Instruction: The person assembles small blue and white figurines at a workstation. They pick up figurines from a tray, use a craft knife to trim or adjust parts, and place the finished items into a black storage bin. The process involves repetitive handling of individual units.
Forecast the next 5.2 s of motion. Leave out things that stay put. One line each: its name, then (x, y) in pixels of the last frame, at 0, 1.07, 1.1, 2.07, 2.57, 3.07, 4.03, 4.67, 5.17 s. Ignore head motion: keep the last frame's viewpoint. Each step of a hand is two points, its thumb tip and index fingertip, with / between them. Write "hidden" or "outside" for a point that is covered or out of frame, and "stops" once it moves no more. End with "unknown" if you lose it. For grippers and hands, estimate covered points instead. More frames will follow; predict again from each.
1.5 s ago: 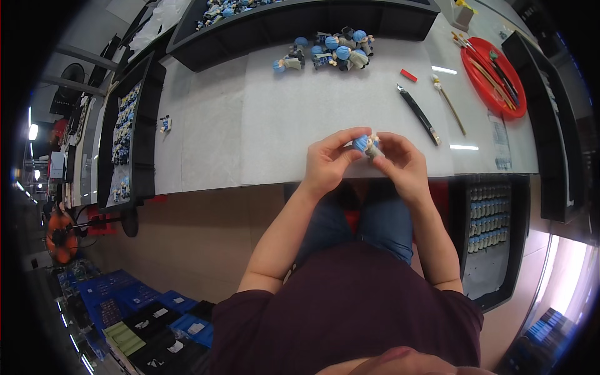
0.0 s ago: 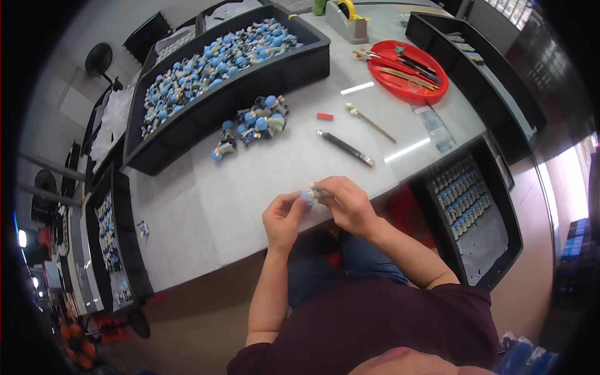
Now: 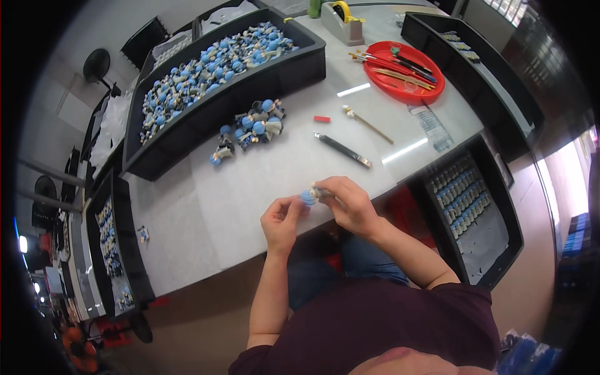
blue-haired figurine: (312, 196) (511, 248) (497, 245) (460, 244) (460, 244) hidden hidden hidden hidden
blue-haired figurine: (267, 127) hidden hidden hidden hidden hidden (283, 153) (302, 190) (305, 190)
left hand: (298, 202)/(299, 198) (281, 202)/(275, 184) (280, 203)/(275, 185) (283, 199)/(277, 186) (300, 202)/(295, 192) (296, 203)/(295, 194) (273, 155)/(269, 142) (291, 188)/(290, 176) (295, 192)/(289, 177)
right hand: (328, 198)/(323, 182) (516, 266)/(521, 263) (499, 257)/(504, 253) (499, 267)/(511, 266) unknown

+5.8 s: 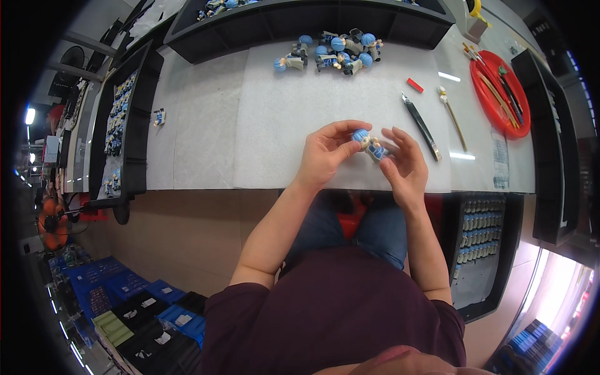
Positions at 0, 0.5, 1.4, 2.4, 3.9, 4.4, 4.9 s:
right hand: (378, 159)/(391, 132) (389, 154)/(385, 140) (369, 174)/(386, 138) (371, 169)/(379, 144) (372, 167)/(382, 138) (372, 170)/(391, 130) (376, 167)/(399, 132)

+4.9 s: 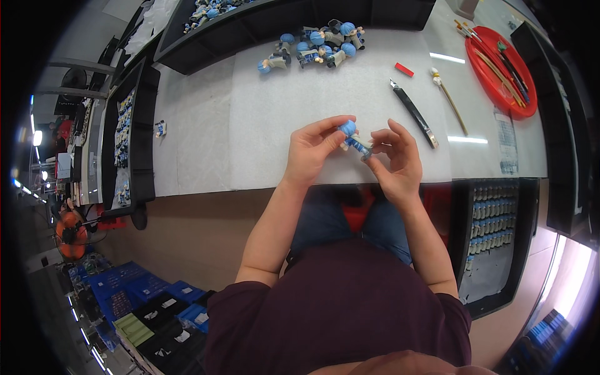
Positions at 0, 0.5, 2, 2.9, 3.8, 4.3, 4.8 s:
blue-haired figurine: (310, 57) (310, 57) hidden (310, 59) (345, 126) (347, 130) (348, 133)
wooden swab stick with white tip: (449, 99) (449, 99) (449, 99) (449, 99) (446, 86) (450, 90) (525, 91)
left hand: (343, 135)/(345, 114) (342, 140)/(344, 114) (325, 134)/(327, 119) (307, 70)/(303, 59) (352, 140)/(342, 103) (359, 143)/(348, 108) (358, 148)/(346, 112)
right hand: (367, 159)/(387, 121) (375, 157)/(384, 126) (470, 257)/(474, 255) (455, 174)/(459, 162) (442, 83)/(446, 73) (450, 87)/(452, 80) (513, 80)/(513, 79)

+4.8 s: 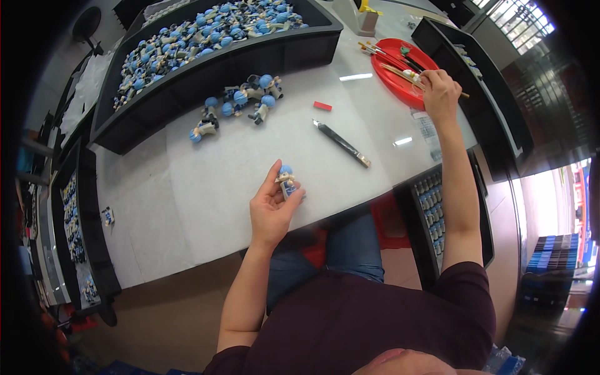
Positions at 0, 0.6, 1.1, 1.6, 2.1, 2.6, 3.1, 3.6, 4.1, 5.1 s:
wooden swab stick with white tip: (434, 83) (432, 80) (447, 78) (338, 155) (334, 152) (325, 149) (323, 153) (317, 150) (320, 148) (431, 88)
right hand: (420, 79)/(420, 78) (419, 86)/(423, 85) (435, 78)/(436, 78) (327, 160)/(323, 160) (323, 156)/(317, 159) (320, 151)/(315, 159) (322, 152)/(317, 159) (317, 156)/(312, 162) (321, 153)/(317, 161) (431, 89)/(431, 84)

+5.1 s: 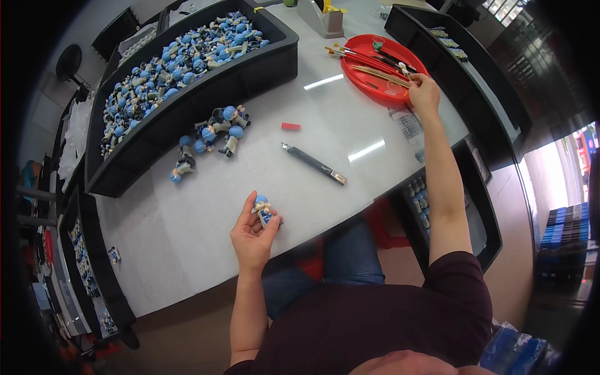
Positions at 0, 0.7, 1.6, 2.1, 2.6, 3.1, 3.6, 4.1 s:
blue-haired figurine: (263, 210) (265, 210) (271, 205) stops
wooden swab stick with white tip: (411, 81) (382, 94) (374, 113) stops
small red sanding block: (291, 127) (291, 127) (290, 126) (288, 183) (294, 192) (288, 190) (284, 190) (294, 171)
right hand: (411, 82)/(411, 77) (381, 92)/(382, 86) (305, 126)/(301, 119) (291, 175)/(284, 167) (299, 184)/(291, 180) (290, 195)/(287, 180) (285, 192)/(285, 179) (291, 174)/(291, 161)

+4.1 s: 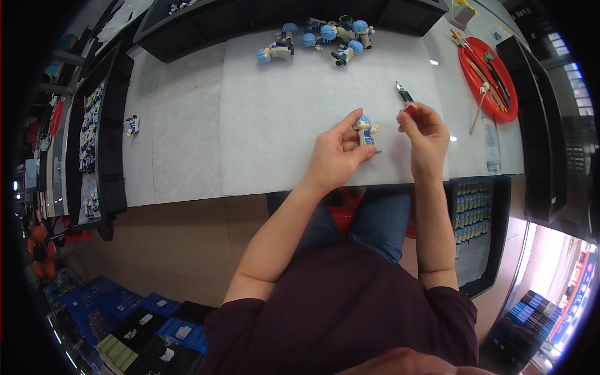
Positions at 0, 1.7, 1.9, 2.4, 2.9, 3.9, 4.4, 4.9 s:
small red sanding block: (408, 112) (417, 81) stops
black craft knife: (406, 96) (412, 134) (412, 135) (412, 137) (413, 139) (414, 149) (412, 143) (412, 143)
right hand: (399, 113)/(403, 102) (375, 130)/(387, 125) (377, 130)/(387, 127) (377, 131)/(389, 128) (378, 132)/(389, 130) (386, 134)/(397, 134) (380, 133)/(390, 131) (381, 134)/(391, 133)

